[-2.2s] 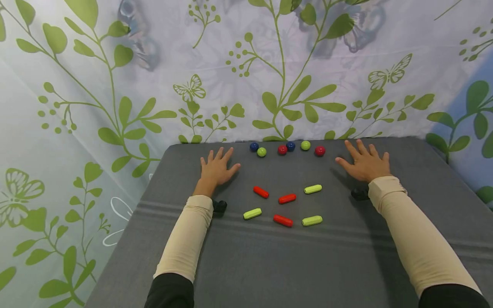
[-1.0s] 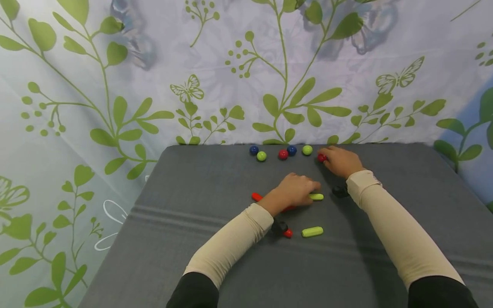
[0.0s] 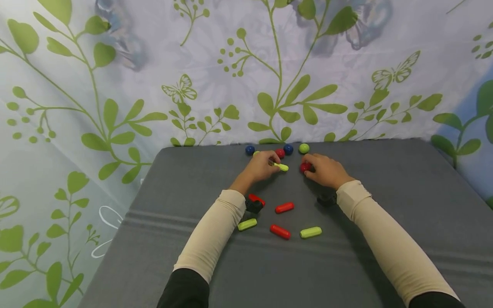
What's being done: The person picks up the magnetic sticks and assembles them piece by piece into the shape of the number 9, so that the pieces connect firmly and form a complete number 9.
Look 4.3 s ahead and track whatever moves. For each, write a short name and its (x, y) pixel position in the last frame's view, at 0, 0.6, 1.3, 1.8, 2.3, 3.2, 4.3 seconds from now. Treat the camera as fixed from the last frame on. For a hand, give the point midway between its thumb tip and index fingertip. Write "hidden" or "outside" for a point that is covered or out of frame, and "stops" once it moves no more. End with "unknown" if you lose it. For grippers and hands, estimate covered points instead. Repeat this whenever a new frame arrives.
lime green magnetic ball: (257, 153) (257, 153) (258, 156) (259, 159) (270, 169) stops
red magnetic stick: (257, 200) (257, 200) (257, 200) (257, 200) (257, 200) (257, 200) (264, 181)
left hand: (283, 167) (285, 169) (265, 158) (266, 160) (277, 170) (273, 171) (271, 185)
right hand: (307, 169) (300, 172) (300, 171) (300, 171) (300, 171) (300, 170) (287, 170)

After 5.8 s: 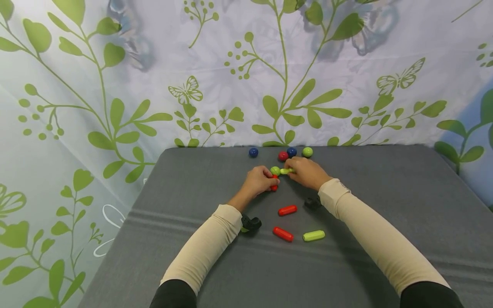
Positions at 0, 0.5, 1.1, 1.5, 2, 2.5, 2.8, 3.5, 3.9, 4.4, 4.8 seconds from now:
lime green magnetic ball: (307, 152) (307, 152) (307, 152) (307, 152) (310, 156) (289, 192) (278, 196) stops
left hand: (279, 181) (280, 181) (279, 187) (279, 190) (280, 189) (280, 186) (281, 184) (281, 185) (278, 186) (280, 199) (281, 201)
right hand: (291, 174) (290, 174) (311, 149) (309, 154) (313, 159) (292, 195) (282, 201) (279, 198) (292, 207) (294, 217) (293, 217)

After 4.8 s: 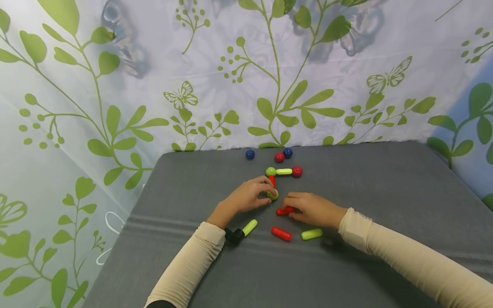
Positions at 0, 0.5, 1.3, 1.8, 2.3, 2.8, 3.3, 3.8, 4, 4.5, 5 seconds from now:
red magnetic stick: (285, 210) (290, 196) stops
lime green magnetic stick: (312, 234) (312, 234) (312, 234) (312, 234) (312, 234) (311, 232) (311, 233) (313, 196) (310, 183) (305, 179) (299, 181)
left hand: (277, 200) (278, 198) (278, 198) (278, 198) (278, 198) (278, 198) (283, 177) (290, 173) stops
right hand: (290, 216) (294, 203) (290, 199) (290, 199) (292, 201) (311, 234) (314, 239) (315, 202) (311, 187) (307, 181) (301, 183)

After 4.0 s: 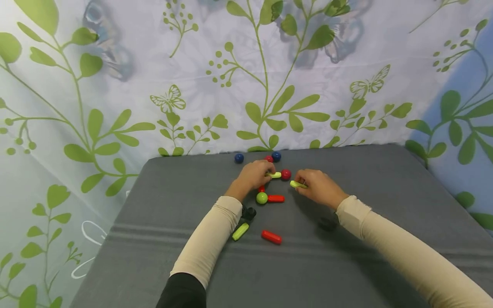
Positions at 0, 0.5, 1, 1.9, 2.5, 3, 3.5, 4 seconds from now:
lime green magnetic stick: (298, 185) (293, 181) (288, 183) stops
blue magnetic ball: (276, 157) (276, 157) (276, 157) (276, 157) (276, 157) (276, 156) (282, 159) (291, 160)
left hand: (276, 176) (276, 176) (275, 176) (279, 187) (280, 202) stops
right hand: (299, 189) (296, 184) (290, 185) (291, 174) (280, 155) (279, 157) (282, 161) (291, 164)

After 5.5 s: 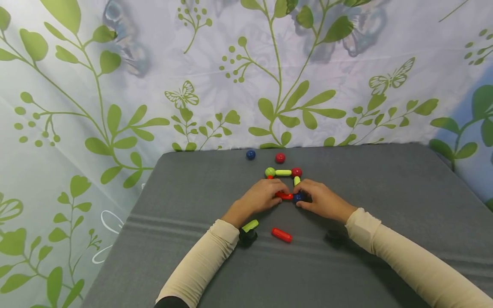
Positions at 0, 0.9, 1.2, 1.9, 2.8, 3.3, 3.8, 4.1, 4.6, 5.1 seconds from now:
red magnetic stick: (281, 234) (281, 234) (281, 234) (281, 234) (281, 234) (281, 234) (282, 234) (290, 224) (306, 204) (302, 203)
right hand: (299, 201) (300, 186) (301, 184) (300, 184) (301, 184) (285, 227) (283, 239) (292, 228) (308, 209) (304, 208)

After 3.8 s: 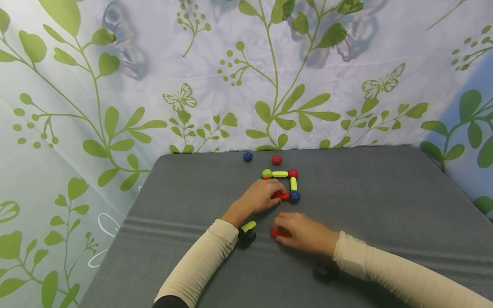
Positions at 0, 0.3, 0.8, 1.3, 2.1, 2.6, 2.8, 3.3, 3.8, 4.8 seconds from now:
red magnetic stick: (279, 234) (287, 224) (302, 204) (299, 203) (298, 204) (299, 204) (299, 209) stops
red magnetic ball: (277, 160) (277, 160) (277, 160) (277, 160) (277, 160) (277, 160) (277, 160) (276, 158) (282, 153) (306, 224)
left hand: (287, 198) (287, 197) (288, 198) (289, 198) (289, 198) (289, 198) (289, 198) (287, 197) (287, 197) (300, 205)
right hand: (280, 239) (289, 228) (305, 208) (301, 208) (300, 209) (299, 206) (297, 184) (278, 159) (283, 158) (308, 230)

